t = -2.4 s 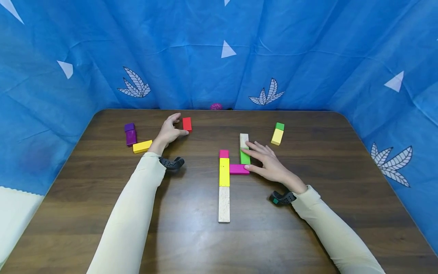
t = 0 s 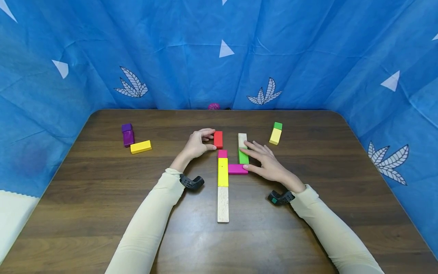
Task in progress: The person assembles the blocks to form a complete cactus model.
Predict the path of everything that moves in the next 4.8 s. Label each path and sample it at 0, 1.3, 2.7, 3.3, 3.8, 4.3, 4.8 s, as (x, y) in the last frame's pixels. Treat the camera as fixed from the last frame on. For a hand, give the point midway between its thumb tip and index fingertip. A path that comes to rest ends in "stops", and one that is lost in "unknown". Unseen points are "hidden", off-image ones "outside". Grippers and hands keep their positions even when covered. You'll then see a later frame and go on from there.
left hand: (214, 138) (215, 141) (217, 141) (217, 138) (221, 163) (225, 180) (225, 182)

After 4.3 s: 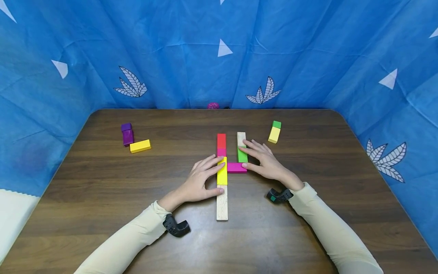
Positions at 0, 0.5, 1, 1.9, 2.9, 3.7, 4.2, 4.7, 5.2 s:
short pale yellow block: (274, 135) (274, 135) (274, 135) (273, 135) (273, 135) (274, 135) (264, 121) (233, 115) (222, 121)
right hand: (241, 158) (241, 157) (258, 138) (278, 134) (279, 135) (279, 135) (270, 121) (238, 115) (226, 120)

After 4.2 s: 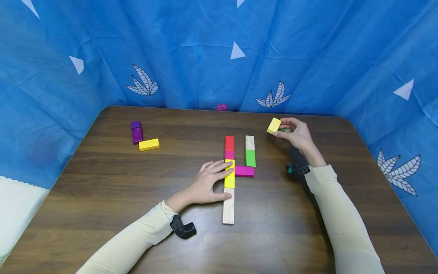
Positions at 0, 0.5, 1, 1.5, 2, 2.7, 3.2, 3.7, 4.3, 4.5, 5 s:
short pale yellow block: (274, 126) (243, 118) (232, 124) (230, 129) stops
right hand: (279, 125) (247, 118) (235, 122) (234, 127) (233, 128) (233, 130) (233, 129) (232, 129) (245, 120) (264, 115) (293, 121)

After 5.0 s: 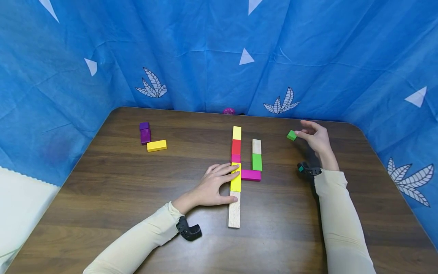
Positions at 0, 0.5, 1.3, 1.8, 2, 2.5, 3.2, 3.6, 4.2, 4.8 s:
small green cube: (292, 135) (292, 136) (292, 136) (292, 136) (293, 136) (293, 133) (266, 112) (248, 111) (238, 121) (238, 124)
right hand: (301, 125) (299, 131) (297, 135) (297, 135) (298, 135) (298, 133) (271, 112) (251, 110) (241, 119) (241, 122)

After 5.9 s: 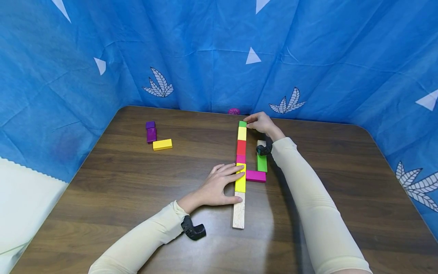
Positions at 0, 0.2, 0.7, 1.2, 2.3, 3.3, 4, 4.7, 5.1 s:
left hand: (244, 187) (243, 187) (244, 187) (244, 186) (243, 188) (243, 187) (243, 187) (220, 158) (171, 143)
right hand: (247, 123) (247, 122) (247, 122) (246, 121) (247, 122) (266, 154) (262, 165) stops

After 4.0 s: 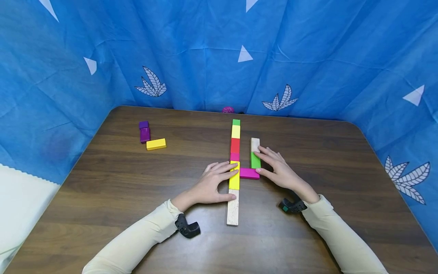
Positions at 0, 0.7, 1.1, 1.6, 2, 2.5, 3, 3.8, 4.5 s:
long golden yellow block: (156, 144) (156, 144) (156, 144) (156, 144) (156, 144) (157, 145) (160, 145) (202, 139) (221, 144)
left hand: (237, 185) (213, 157) (164, 143) (147, 145) (146, 145) (146, 144) (149, 145) (193, 139) (213, 142)

